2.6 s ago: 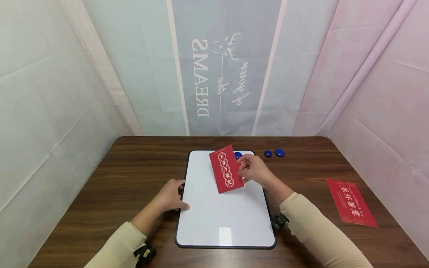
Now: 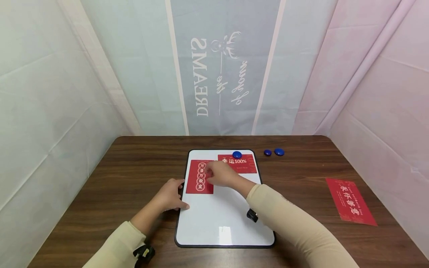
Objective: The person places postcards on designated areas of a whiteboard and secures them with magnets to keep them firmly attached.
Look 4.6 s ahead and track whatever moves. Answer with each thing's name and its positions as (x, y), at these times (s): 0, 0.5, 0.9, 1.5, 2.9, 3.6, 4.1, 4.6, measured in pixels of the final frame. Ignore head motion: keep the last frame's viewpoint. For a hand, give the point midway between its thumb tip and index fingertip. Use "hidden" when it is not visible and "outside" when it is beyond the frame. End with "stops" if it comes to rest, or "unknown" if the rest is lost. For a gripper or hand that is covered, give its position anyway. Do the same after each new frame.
right hand: (208, 179) (204, 189) (204, 188) (205, 184) (222, 173) (235, 166) (245, 161) (255, 156)

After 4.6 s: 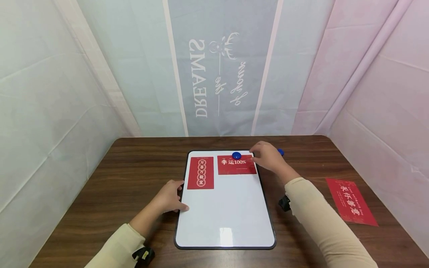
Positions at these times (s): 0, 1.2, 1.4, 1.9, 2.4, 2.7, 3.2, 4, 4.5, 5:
small dark blue round magnet: hidden (266, 153) (265, 152) (264, 153) (262, 153) (261, 154) (255, 156) (243, 159) (234, 158) (226, 159)
right hand: (254, 157) (268, 153) (268, 153) (269, 154) (265, 154) (262, 155) (256, 158) (242, 163) (233, 162) (224, 162)

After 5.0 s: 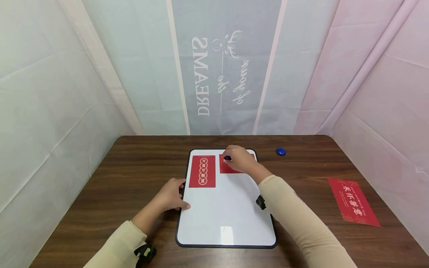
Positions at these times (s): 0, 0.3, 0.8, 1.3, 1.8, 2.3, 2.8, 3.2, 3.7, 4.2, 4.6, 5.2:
small dark blue round magnet: (228, 158) (222, 157) (215, 155) (211, 153) stops
right hand: (226, 161) (221, 160) (214, 158) (210, 156) (206, 156) (207, 157) (210, 157) (213, 158) (217, 164) (221, 165) (223, 167) (235, 167)

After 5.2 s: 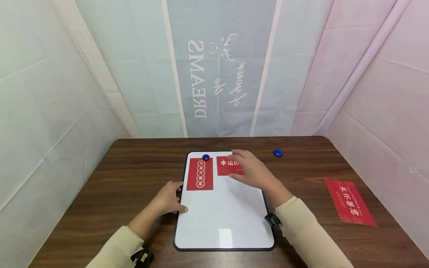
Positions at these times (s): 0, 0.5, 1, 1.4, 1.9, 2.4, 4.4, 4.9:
right hand: (232, 168) (248, 167) (270, 166) (288, 168) (310, 170) (335, 178) unknown

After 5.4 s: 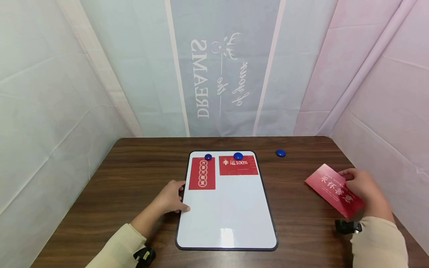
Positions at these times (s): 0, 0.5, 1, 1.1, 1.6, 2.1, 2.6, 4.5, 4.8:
red postcard reading 永怀善意: hidden (325, 178) (307, 174) (303, 174) (284, 176) (265, 184) (251, 197) (240, 209) (241, 211)

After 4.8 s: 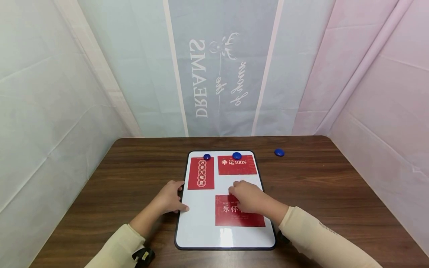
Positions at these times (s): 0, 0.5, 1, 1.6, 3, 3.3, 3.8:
right hand: (236, 206) (236, 206) (239, 202) (251, 192) (270, 178) (272, 176) (276, 172)

